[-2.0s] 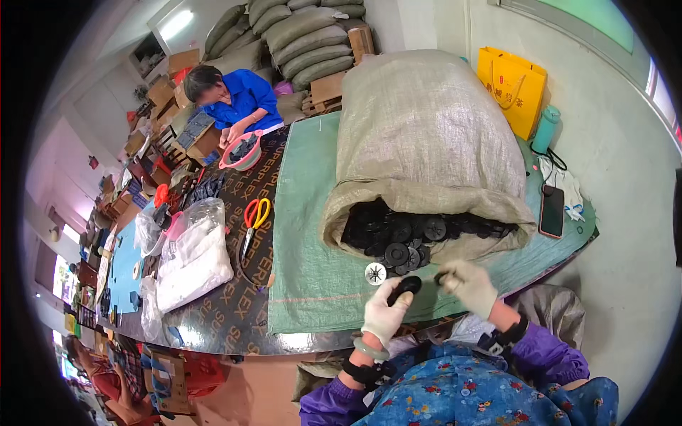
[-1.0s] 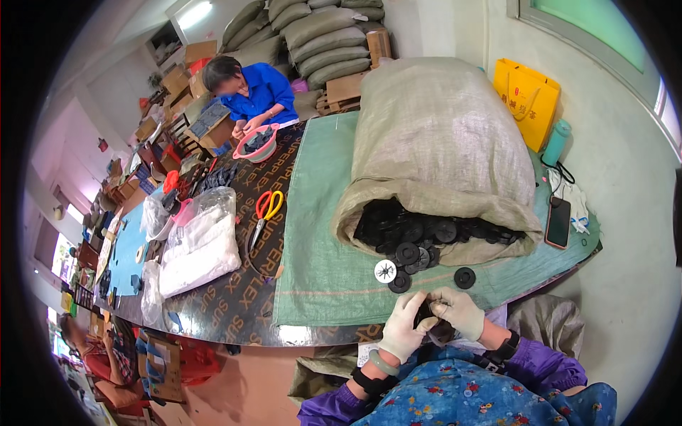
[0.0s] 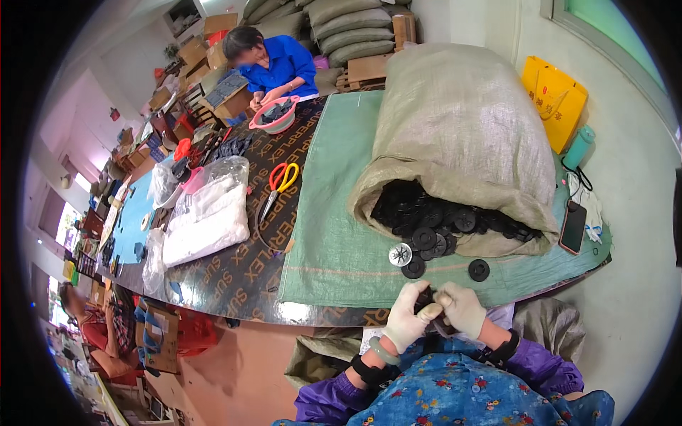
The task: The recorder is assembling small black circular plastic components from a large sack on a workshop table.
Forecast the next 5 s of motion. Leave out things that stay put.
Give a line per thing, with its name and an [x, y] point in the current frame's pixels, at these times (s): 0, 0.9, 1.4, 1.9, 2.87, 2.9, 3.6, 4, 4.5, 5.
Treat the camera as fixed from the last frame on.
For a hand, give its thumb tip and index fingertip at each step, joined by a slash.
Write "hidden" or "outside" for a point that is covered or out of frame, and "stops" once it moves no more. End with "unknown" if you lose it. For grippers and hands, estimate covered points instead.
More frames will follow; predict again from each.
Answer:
black plastic disc: [478, 269] [478, 269] [478, 269] [472, 279] [442, 297] [443, 300] [433, 348] [442, 356] [442, 349] [445, 347]
left hand: [442, 308]/[429, 283] [334, 379]/[319, 377] [458, 300]/[463, 283] [467, 293]/[469, 278] [442, 297]/[435, 275] [442, 301]/[436, 278] [437, 340]/[437, 319] [447, 355]/[438, 340] [446, 355]/[441, 333] [449, 354]/[445, 329]
right hand: [436, 294]/[438, 295] [502, 262]/[495, 267] [501, 259]/[497, 258] [482, 236]/[483, 220] [496, 250]/[494, 242] [496, 251]/[494, 244] [443, 363]/[442, 335] [451, 353]/[449, 336] [446, 345]/[446, 333] [451, 352]/[450, 338]

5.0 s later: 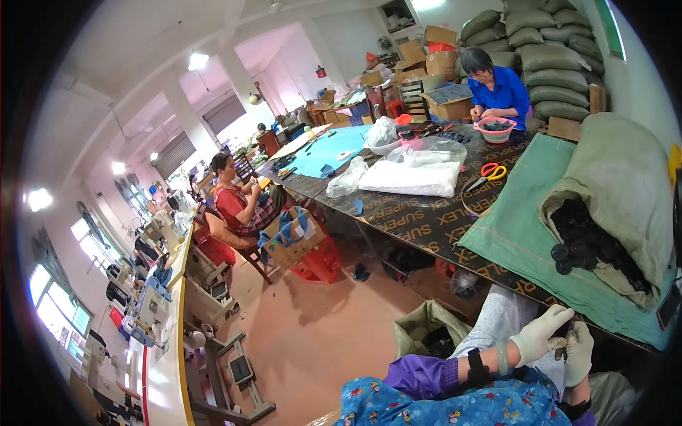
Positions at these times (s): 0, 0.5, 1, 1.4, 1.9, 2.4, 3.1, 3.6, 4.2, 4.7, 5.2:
black plastic disc: [563, 329] [565, 334] [566, 323] [553, 295] hidden hidden hidden hidden hidden hidden hidden
glossy ribbed black plastic disc: [559, 252] [559, 252] [559, 252] [559, 252] [557, 252] [547, 260] [560, 304] [560, 298] [562, 296] hidden hidden
black plastic disc: [564, 266] [564, 266] [564, 266] [564, 266] [564, 266] [564, 266] [564, 266] [564, 266] [564, 266] [564, 266] [557, 280]
small black plastic cap: hidden hidden hidden hidden hidden hidden hidden hidden hidden [576, 267] [570, 285]
left hand: [559, 343]/[570, 311] [563, 346]/[575, 313] [564, 331]/[569, 316] [553, 297]/[556, 293] [559, 269]/[558, 254] [546, 264]/[547, 257] [562, 297]/[566, 301] [566, 306]/[564, 294] [567, 303]/[567, 298] [552, 272]/[553, 268] [554, 287]/[557, 273]
right hand: [566, 332]/[565, 331] [576, 324]/[567, 330] [572, 325]/[573, 319] [588, 307]/[589, 310] [608, 272]/[611, 271] [600, 296]/[603, 290] [564, 307]/[565, 298] [570, 303]/[569, 303] [569, 297]/[571, 298] [574, 275]/[576, 271] [569, 292]/[573, 285]

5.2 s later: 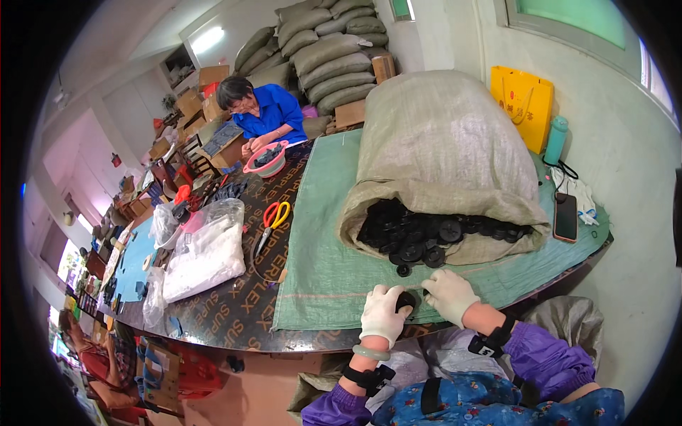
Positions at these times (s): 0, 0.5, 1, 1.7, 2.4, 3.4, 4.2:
black plastic disc: [405, 302] [406, 323] [410, 329] [408, 348] hidden hidden hidden
small black plastic cap: [425, 291] [420, 310] [419, 318] hidden hidden hidden hidden
black plastic disc: hidden hidden hidden hidden hidden [412, 257] [431, 317]
left hand: [407, 307]/[400, 292] [417, 319]/[414, 316] [422, 329]/[417, 310] [423, 349]/[407, 324] [321, 389]/[319, 385] [416, 266]/[415, 250] [430, 315]/[426, 297]
right hand: [428, 298]/[428, 288] [424, 322]/[422, 306] [429, 321]/[427, 315] [417, 332]/[418, 335] [457, 286]/[452, 281] [444, 282]/[444, 279] [437, 315]/[433, 301]

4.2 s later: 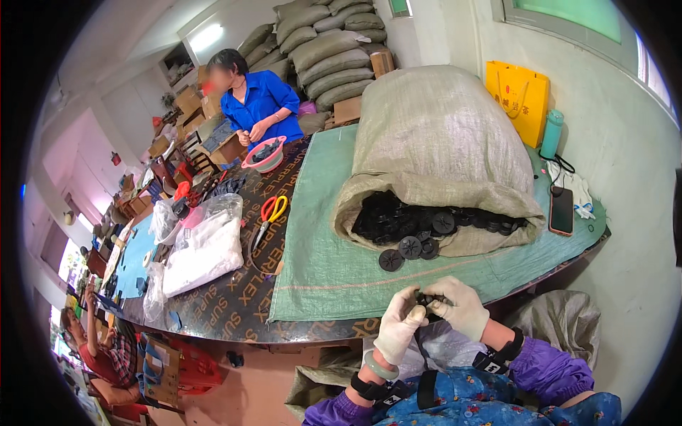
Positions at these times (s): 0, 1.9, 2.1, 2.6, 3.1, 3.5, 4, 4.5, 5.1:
black plastic disc: [424, 308] [426, 313] [437, 312] hidden hidden hidden hidden hidden hidden
black plastic disc: [391, 260] [391, 260] [391, 260] [391, 258] [395, 278] [422, 305] [416, 308] [410, 316] [423, 313]
left hand: [422, 305]/[419, 289] [441, 315]/[429, 295] [443, 315]/[432, 291] [404, 270]/[399, 262] [402, 273]/[398, 266] [427, 296]/[427, 290] [428, 315]/[414, 289] [426, 313]/[422, 298] [436, 318]/[425, 295]
right hand: [429, 306]/[426, 292] [440, 302]/[443, 300] [445, 291]/[446, 290] [487, 234]/[488, 229] [468, 265]/[465, 255] [431, 306]/[432, 288] [425, 296]/[426, 292] [427, 319]/[426, 304] [435, 308]/[437, 297]

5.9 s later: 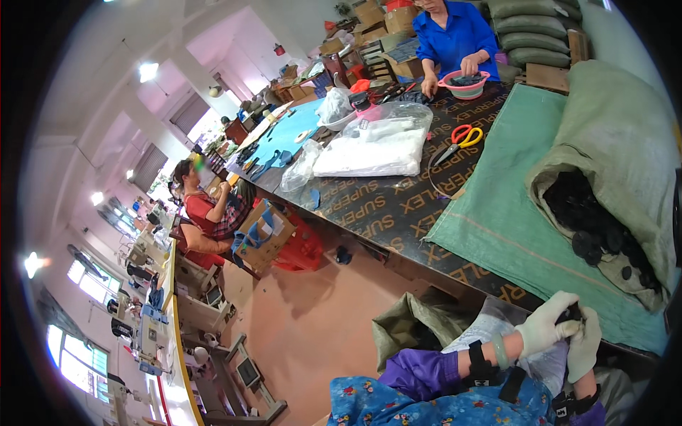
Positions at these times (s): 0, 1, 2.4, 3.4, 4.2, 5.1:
black plastic disc: [584, 244] [582, 243] [560, 318] [553, 317] [548, 320] hidden
left hand: [576, 320]/[578, 297] [576, 259]/[581, 245] [565, 331]/[569, 294] [563, 326]/[562, 293] [556, 334]/[557, 298] [470, 320]/[469, 325]
right hand: [583, 316]/[578, 318] [614, 286]/[618, 279] [569, 317]/[568, 309] [560, 320]/[558, 319] [558, 316]/[556, 319] [626, 292]/[628, 285]

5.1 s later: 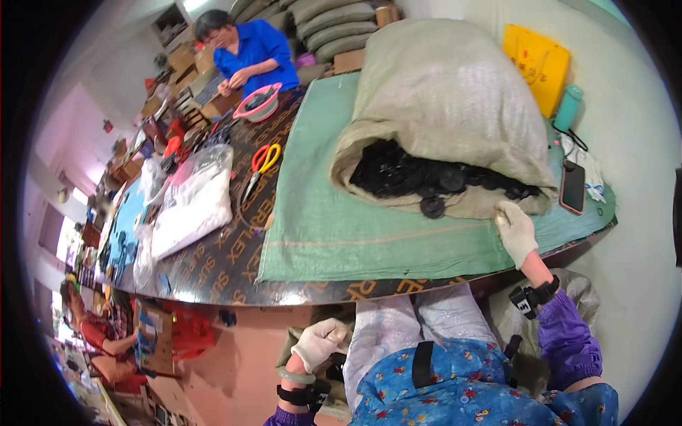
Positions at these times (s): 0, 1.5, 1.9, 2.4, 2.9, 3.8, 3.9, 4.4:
black plastic disc: [432, 207] [423, 240] [421, 244] [422, 245] [420, 244] [421, 245] [421, 244] [416, 250]
left hand: [345, 330]/[348, 334] [430, 249]/[425, 233] [425, 253]/[420, 230] [426, 254]/[421, 231] [426, 256]/[421, 232] [426, 253]/[422, 228] [426, 252]/[420, 227] [425, 251]/[415, 233]
right hand: [497, 217]/[496, 209] [486, 196]/[493, 182] [491, 200]/[494, 192] [515, 167]/[522, 144] [516, 152]/[522, 148] [473, 177]/[478, 171] [469, 179]/[473, 170] [497, 223]/[496, 212]

